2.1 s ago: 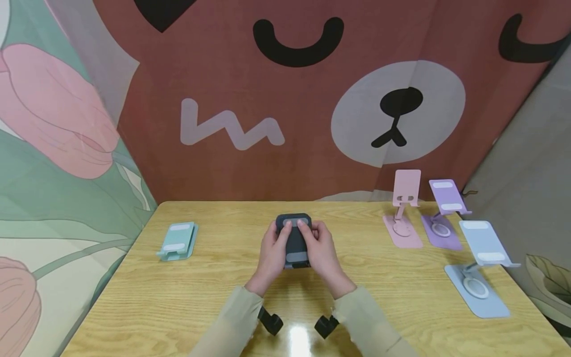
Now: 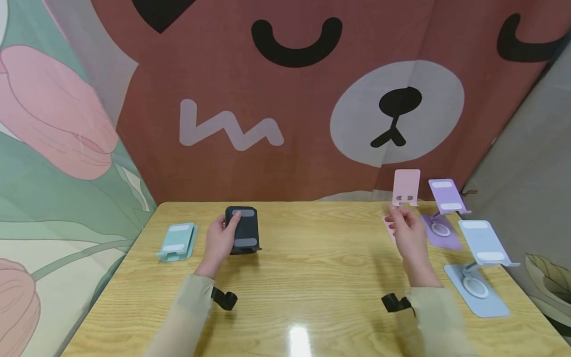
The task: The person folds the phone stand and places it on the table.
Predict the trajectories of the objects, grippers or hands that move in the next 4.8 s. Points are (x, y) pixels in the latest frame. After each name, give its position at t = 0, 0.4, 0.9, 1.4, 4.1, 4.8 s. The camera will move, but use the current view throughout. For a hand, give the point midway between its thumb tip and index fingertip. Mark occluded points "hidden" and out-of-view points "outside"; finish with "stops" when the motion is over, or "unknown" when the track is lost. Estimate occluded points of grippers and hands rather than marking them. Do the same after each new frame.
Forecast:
black phone stand: (243, 230) (234, 233) (228, 236) (223, 239) (221, 242) (217, 241)
light blue phone stand: (479, 268) (479, 268) (479, 268) (479, 268) (477, 268) (454, 260)
left hand: (239, 217) (229, 219) (222, 222) (216, 225) (212, 231) (218, 218)
right hand: (395, 209) (420, 204) (455, 201) (484, 203) (499, 237) unknown

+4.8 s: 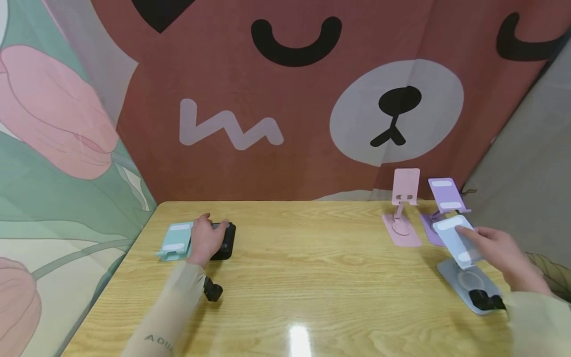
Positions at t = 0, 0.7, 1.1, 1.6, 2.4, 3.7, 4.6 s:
light blue phone stand: (452, 259) (422, 249) (403, 246) (386, 239) (350, 235) (316, 232) (310, 232)
left hand: (218, 217) (242, 216) (252, 218) (267, 224) (299, 232) (303, 237) (298, 233)

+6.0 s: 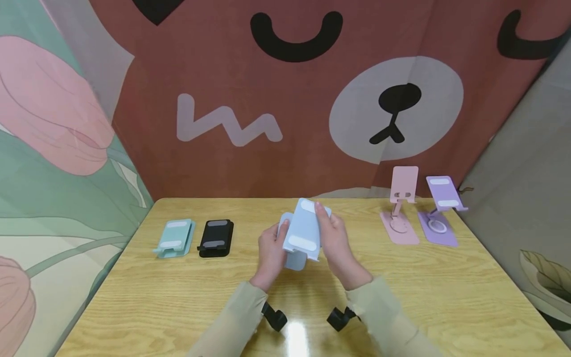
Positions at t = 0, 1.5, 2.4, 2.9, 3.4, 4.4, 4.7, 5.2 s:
left hand: (292, 228) (286, 219) (295, 216) (295, 218) stops

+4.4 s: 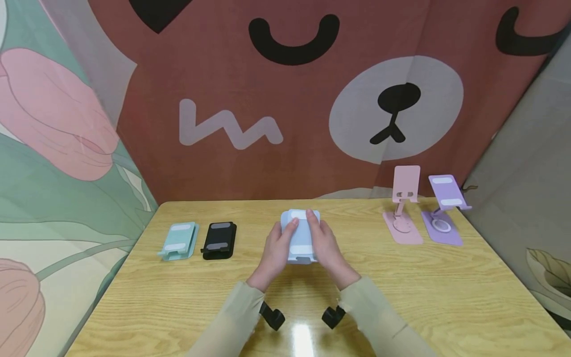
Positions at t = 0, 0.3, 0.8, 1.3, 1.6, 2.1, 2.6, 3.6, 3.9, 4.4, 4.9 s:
light blue phone stand: (301, 236) (301, 237) (300, 238) (300, 238) (300, 239) (301, 240) (302, 240) (290, 238) (283, 237) (273, 237) (266, 236)
left hand: (298, 222) (298, 221) (298, 222) (298, 223) (298, 223) (298, 223) (299, 223) (286, 222) (279, 222) (268, 221) (261, 223)
right hand: (312, 217) (312, 217) (311, 219) (310, 220) (311, 221) (311, 223) (312, 224) (321, 221) (328, 220) (347, 213) (374, 200)

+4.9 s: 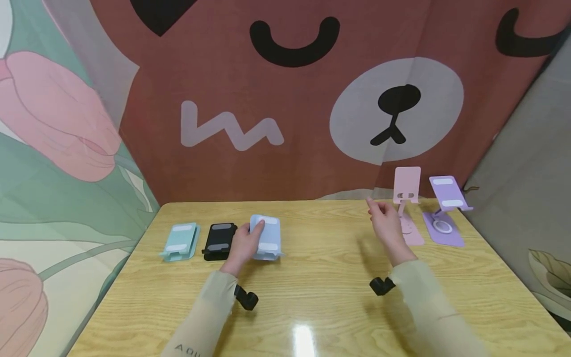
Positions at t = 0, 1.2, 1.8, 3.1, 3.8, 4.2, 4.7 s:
pink phone stand: (405, 206) (405, 206) (405, 206) (403, 205) (395, 211) (390, 215) (382, 211)
left hand: (262, 224) (257, 229) (253, 233) (254, 231) (255, 230) (259, 225) (272, 217)
right hand: (374, 201) (407, 186) (415, 186) (415, 187) unknown

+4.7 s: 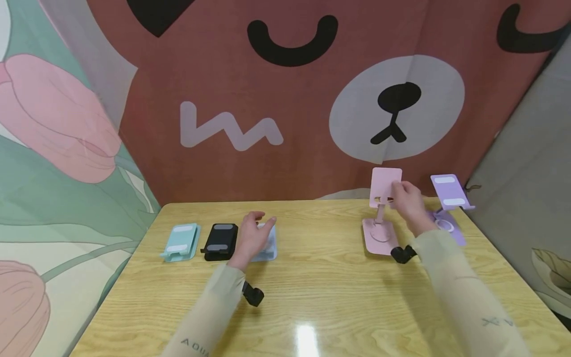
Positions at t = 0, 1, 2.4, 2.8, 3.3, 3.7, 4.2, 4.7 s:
pink phone stand: (382, 210) (339, 212) (311, 217) (308, 219) (304, 218) (303, 220) (299, 225) (296, 229)
left hand: (271, 217) (287, 224) (300, 228) (296, 223) (291, 223) (290, 223) (286, 221) (286, 219)
right hand: (397, 184) (352, 183) (324, 185) (322, 182) (321, 184) (320, 192) (312, 209) (309, 217)

